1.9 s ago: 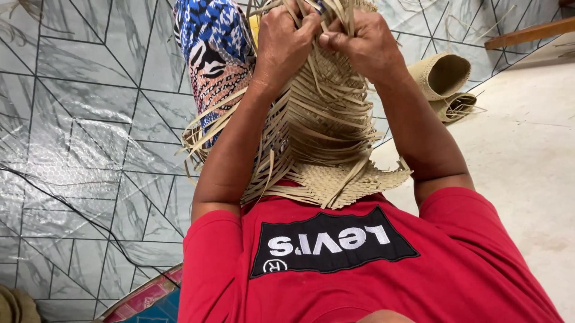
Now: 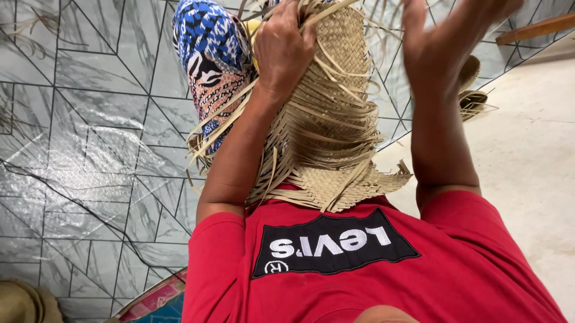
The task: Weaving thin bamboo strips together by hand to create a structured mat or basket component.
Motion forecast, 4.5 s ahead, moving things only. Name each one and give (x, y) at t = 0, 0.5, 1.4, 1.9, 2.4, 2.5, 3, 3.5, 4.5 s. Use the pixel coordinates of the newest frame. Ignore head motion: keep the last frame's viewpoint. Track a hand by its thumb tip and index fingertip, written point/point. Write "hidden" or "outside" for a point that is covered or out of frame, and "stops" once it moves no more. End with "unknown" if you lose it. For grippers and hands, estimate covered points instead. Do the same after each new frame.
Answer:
right hand: outside (307, 57)/(311, 55) (319, 44)/(317, 39) (429, 10)/outside (314, 1)/(320, 5) (322, 4)/outside (322, 40)/(327, 37) (327, 62)/(333, 52) (546, 18)/(531, 20)

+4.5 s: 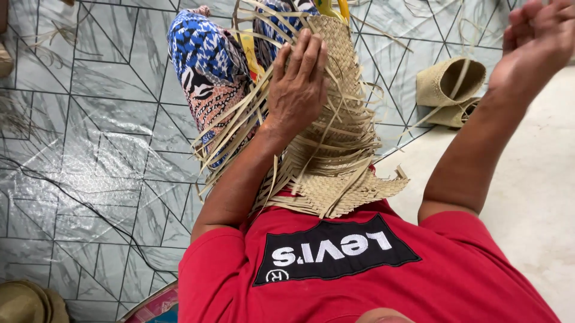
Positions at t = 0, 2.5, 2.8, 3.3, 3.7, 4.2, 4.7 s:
right hand: (549, 8)/(534, 11) (326, 23)/(327, 28) (329, 26)/(322, 25) (334, 26)/(323, 25) (329, 31)/(323, 25) (328, 28)/(322, 29) (337, 23)/(325, 17)

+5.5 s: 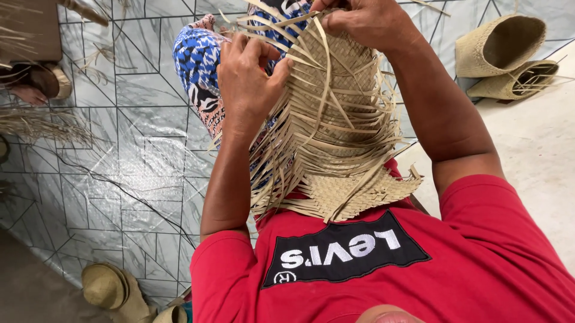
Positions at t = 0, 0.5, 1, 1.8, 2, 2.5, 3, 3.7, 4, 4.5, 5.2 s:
left hand: (286, 59)/(276, 63) (280, 72)/(278, 76) (278, 71)/(274, 76) (298, 17)/(293, 14) (299, 17)/(293, 18) (308, 16)/(303, 9) (304, 25)/(304, 23) (307, 31)/(305, 18) (273, 40)/(267, 39) (282, 52)/(266, 73) (284, 37)/(283, 42)
right hand: (326, 23)/(315, 13) (315, 35)/(315, 31) (317, 32)/(313, 29) (320, 13)/(314, 16) (316, 17)/(313, 18) (316, 14)/(313, 19) (314, 11)/(313, 17) (311, 13)/(310, 20) (312, 6)/(319, 21) (313, 8)/(318, 20) outside

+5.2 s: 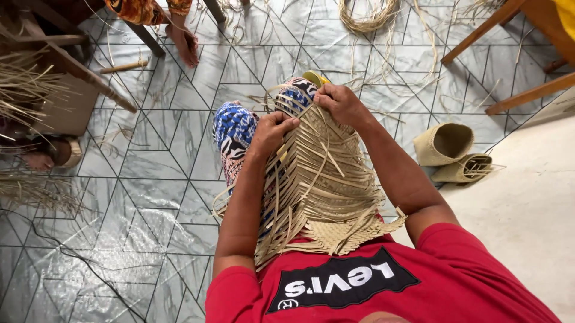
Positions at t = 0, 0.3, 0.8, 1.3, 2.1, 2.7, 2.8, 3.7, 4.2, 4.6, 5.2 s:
right hand: (316, 100)/(318, 106) (319, 96)/(321, 101) (319, 97)/(320, 106) (315, 105)/(318, 109) (308, 122)/(297, 123) (313, 106)/(319, 108) (313, 105)/(319, 110) (313, 106)/(312, 100) (297, 119)/(295, 116) (296, 118)/(296, 113) (305, 125)/(310, 127)

